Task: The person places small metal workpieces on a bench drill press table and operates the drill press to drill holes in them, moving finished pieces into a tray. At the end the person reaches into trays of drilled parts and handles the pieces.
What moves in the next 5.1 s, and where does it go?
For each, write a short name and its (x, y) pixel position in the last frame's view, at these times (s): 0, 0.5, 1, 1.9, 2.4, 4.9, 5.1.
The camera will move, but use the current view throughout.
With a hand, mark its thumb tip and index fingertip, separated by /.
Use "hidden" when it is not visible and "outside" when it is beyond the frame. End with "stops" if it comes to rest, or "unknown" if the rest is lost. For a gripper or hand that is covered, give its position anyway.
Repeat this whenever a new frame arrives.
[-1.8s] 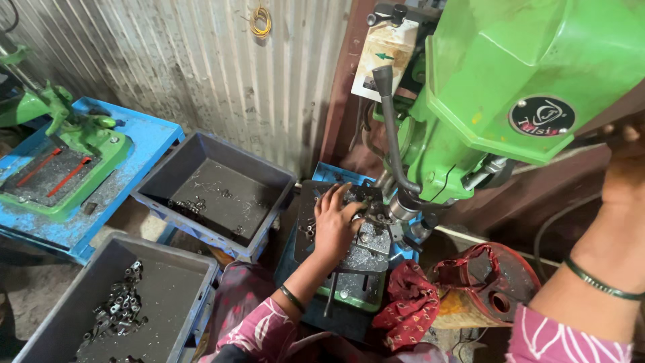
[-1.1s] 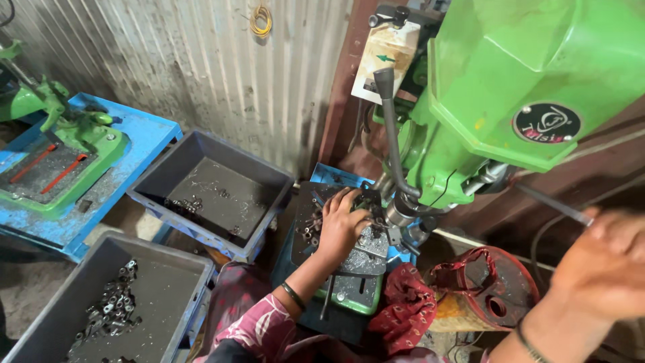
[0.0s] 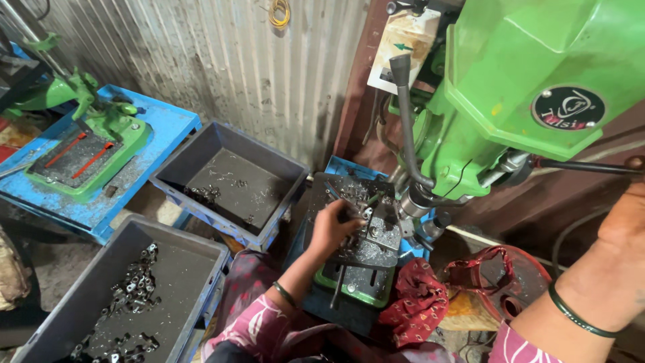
drill press feed lever: (608, 168) (607, 170) (585, 219) (604, 147) (607, 154) (595, 173) (596, 175)
small metal workpiece: (355, 217) (383, 220) (386, 217) (386, 215) (387, 218) hidden hidden
small metal workpiece: hidden hidden hidden hidden hidden (334, 205) (370, 217)
left hand: (363, 224)/(353, 211) (387, 227)/(379, 216) (393, 223)/(383, 207) (380, 208)/(376, 219) (381, 215)/(378, 211) (344, 208)/(340, 198) (374, 222)/(372, 209)
right hand: outside outside outside/(636, 274) outside outside outside/(644, 213) outside

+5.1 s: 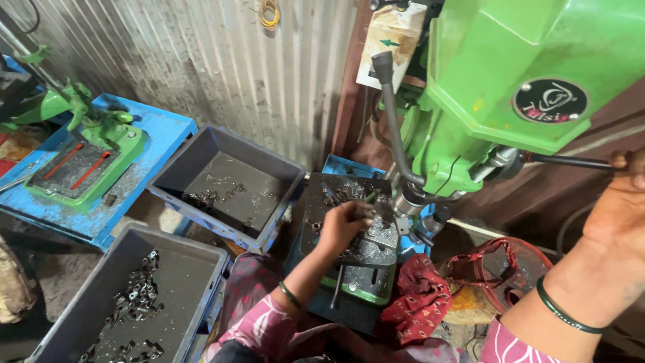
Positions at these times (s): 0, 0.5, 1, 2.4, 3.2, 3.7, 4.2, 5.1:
drill press feed lever: (595, 164) (594, 165) (596, 173) (608, 142) (586, 202) (569, 226) (594, 185) (611, 156)
small metal workpiece: (369, 216) (385, 217) (388, 219) (384, 215) (384, 215) (381, 215) (384, 215) hidden
left hand: (373, 220)/(371, 208) (388, 226)/(377, 215) (391, 226)/(381, 217) (379, 213)/(370, 219) (382, 222)/(381, 213) (376, 219)/(373, 209) (381, 225)/(376, 213) (345, 214)/(333, 203)
right hand: outside outside outside/(644, 220) outside outside/(628, 258) outside/(595, 285) outside outside

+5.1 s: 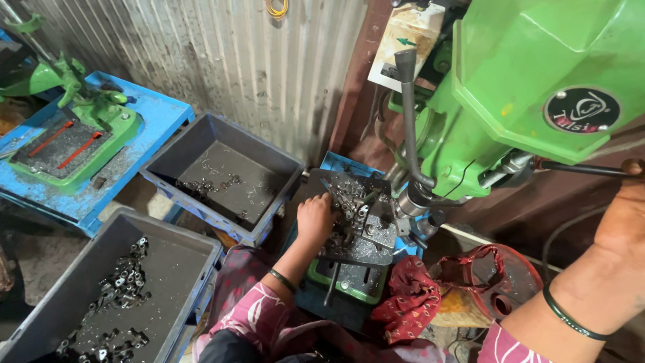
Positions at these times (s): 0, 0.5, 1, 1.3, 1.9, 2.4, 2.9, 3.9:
drill press feed lever: (607, 171) (606, 174) (606, 176) (605, 182) (601, 196) (566, 237) (575, 225) (602, 170)
small metal workpiece: hidden (361, 207) (381, 219) stops
left hand: (341, 212)/(330, 200) (361, 207)/(358, 206) (381, 227)/(377, 215) (385, 222)/(382, 213) (382, 220)/(379, 213) stops
right hand: outside outside outside outside outside (641, 300)/(597, 303) outside/(619, 287) outside

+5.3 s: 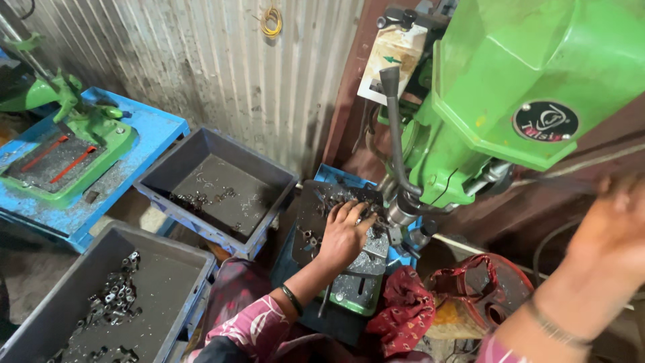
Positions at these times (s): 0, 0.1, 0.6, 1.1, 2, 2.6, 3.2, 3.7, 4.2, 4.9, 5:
drill press feed lever: (584, 186) (603, 150) (561, 246) (556, 245) (587, 184) (588, 184) (588, 189) (557, 243) (560, 239) (593, 176) (592, 176)
small metal workpiece: hidden hidden hidden hidden hidden hidden (375, 223) (375, 225) (353, 212) (374, 222) (376, 223)
left hand: (362, 231)/(375, 214) (362, 232)/(375, 215) (363, 233)/(375, 216) (361, 232)/(375, 215) (327, 219)/(326, 210) (330, 209)/(328, 198) (378, 225)/(374, 214) (378, 231)/(374, 220) (358, 214)/(355, 204) (370, 225)/(367, 217) (375, 230)/(370, 220)
right hand: outside/(626, 213) outside/(642, 169) (634, 311)/(590, 306) (620, 304)/(586, 300) outside/(637, 207) outside/(634, 207) outside/(638, 217) (633, 302)/(596, 294) outside/(599, 297) outside outside

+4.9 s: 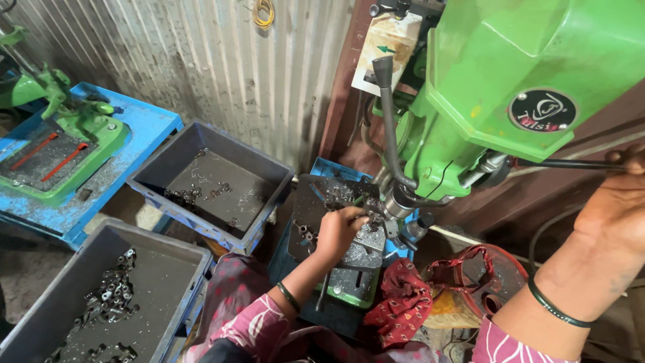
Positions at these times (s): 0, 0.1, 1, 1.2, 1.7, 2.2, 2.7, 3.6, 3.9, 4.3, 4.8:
drill press feed lever: (589, 165) (588, 166) (553, 234) (556, 234) (591, 159) (592, 166) (594, 169) (585, 181) (580, 205) (551, 236) (571, 212)
small metal workpiece: hidden hidden hidden hidden hidden (353, 215) (369, 221) (379, 221) (376, 217) stops
left hand: (367, 218)/(363, 210) (371, 224)/(367, 214) (372, 223)/(371, 213) (373, 223)/(371, 214) (332, 197)/(332, 188) (352, 222)/(346, 214) (363, 227)/(361, 217) (380, 228)/(370, 219) (379, 226)/(369, 219) (377, 226)/(369, 216) (366, 218)/(366, 214)
right hand: outside outside/(644, 177) (633, 306)/(580, 290) (638, 309)/(585, 290) outside/(639, 177) outside/(640, 185) outside/(639, 192) outside/(624, 224) outside/(614, 254) (632, 318)/(576, 296) outside/(612, 258)

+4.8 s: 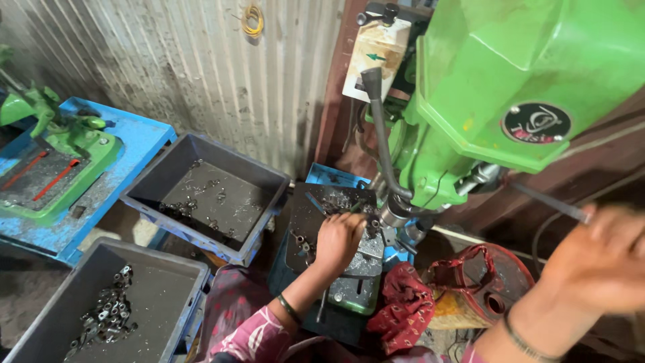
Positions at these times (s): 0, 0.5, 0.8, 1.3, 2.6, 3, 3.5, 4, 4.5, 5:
drill press feed lever: (570, 211) (582, 163) (585, 163) (550, 233) (577, 170) (577, 170) (573, 170) (543, 227) (578, 193) (578, 149)
small metal workpiece: hidden hidden hidden hidden (300, 237) (360, 220) (370, 225) stops
left hand: (365, 224)/(364, 220) (367, 228)/(360, 220) (372, 234)/(364, 225) (371, 228)/(366, 219) (305, 243)/(306, 225) (362, 228)/(351, 217) (381, 233)/(369, 222) (377, 232)/(366, 221) (365, 219)/(359, 222) (360, 229)/(355, 221)
right hand: outside/(614, 257) outside/(643, 195) outside (642, 300)/(586, 283) (643, 185)/(622, 194) outside/(630, 207) outside/(629, 209) (631, 300)/(574, 286) outside/(628, 218) outside

